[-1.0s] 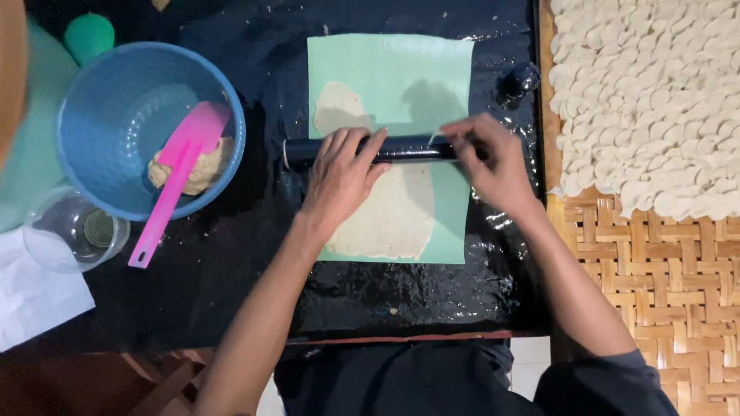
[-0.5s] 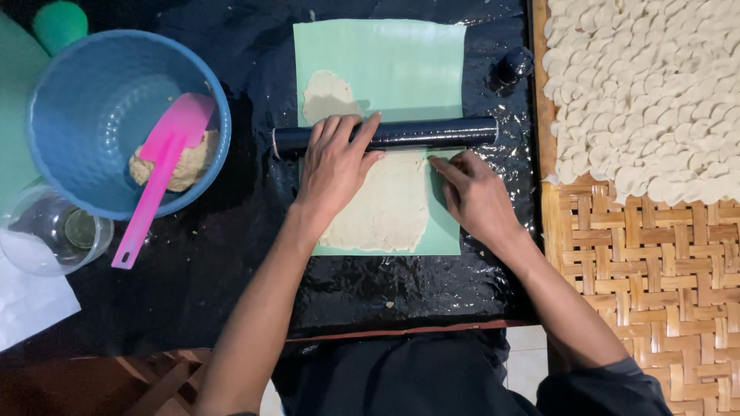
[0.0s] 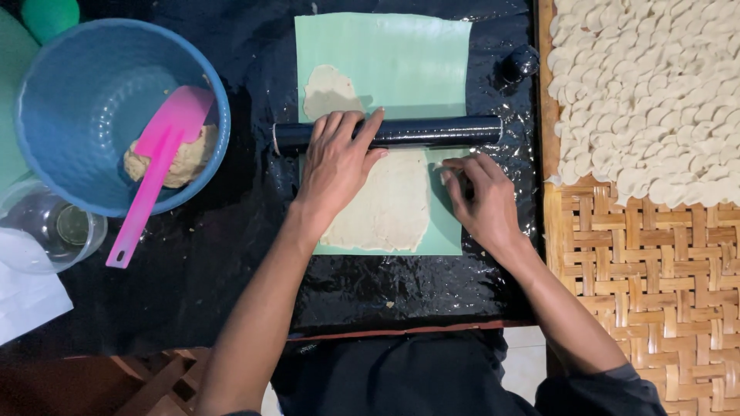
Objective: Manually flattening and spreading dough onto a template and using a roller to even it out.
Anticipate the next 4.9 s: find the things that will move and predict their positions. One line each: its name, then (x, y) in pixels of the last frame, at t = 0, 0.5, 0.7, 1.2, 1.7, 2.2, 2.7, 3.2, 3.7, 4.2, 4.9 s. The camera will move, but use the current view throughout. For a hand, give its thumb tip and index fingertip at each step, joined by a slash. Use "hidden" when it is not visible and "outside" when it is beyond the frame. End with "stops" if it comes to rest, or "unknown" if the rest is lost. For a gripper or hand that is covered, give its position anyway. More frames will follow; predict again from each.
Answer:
black rolling pin: (387, 134) (388, 134) (387, 134) (387, 133) (387, 133) (388, 135) (390, 119) (376, 199) (348, 226) (347, 222) (388, 196)
left hand: (384, 155)/(379, 110) (383, 155)/(380, 109) (384, 155)/(380, 108) (384, 154)/(379, 108) (383, 155)/(379, 109) (384, 156)/(381, 111) (386, 143)/(373, 107) (383, 218)/(365, 175) (357, 245)/(346, 204) (351, 241)/(336, 200) (396, 202)/(379, 155)
right hand: (449, 176)/(451, 164) (443, 172)/(443, 166) (440, 175)/(443, 169) (452, 181)/(436, 166) (441, 175)/(439, 168) (438, 178)/(434, 173) (447, 180)/(442, 170) (449, 204)/(437, 173) (451, 209)/(439, 179) (457, 199)/(453, 175) (437, 196)/(447, 158)

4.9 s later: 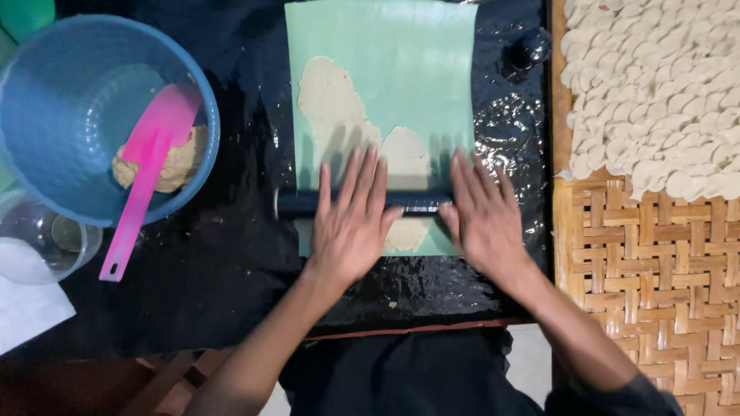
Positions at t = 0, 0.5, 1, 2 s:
black rolling pin: (391, 205) (392, 161) (391, 179) (381, 199)
light green template sheet: (383, 128) (383, 128) (379, 107) (362, 86)
flattened dough: (358, 171) (358, 171) (360, 148) (343, 124)
left hand: (399, 212)/(380, 162) (403, 122)/(372, 65) (373, 197)/(374, 160) (367, 241)/(352, 196)
right hand: (443, 204)/(454, 162) (443, 129)/(464, 81) (425, 235)/(444, 229) (434, 211)/(455, 166)

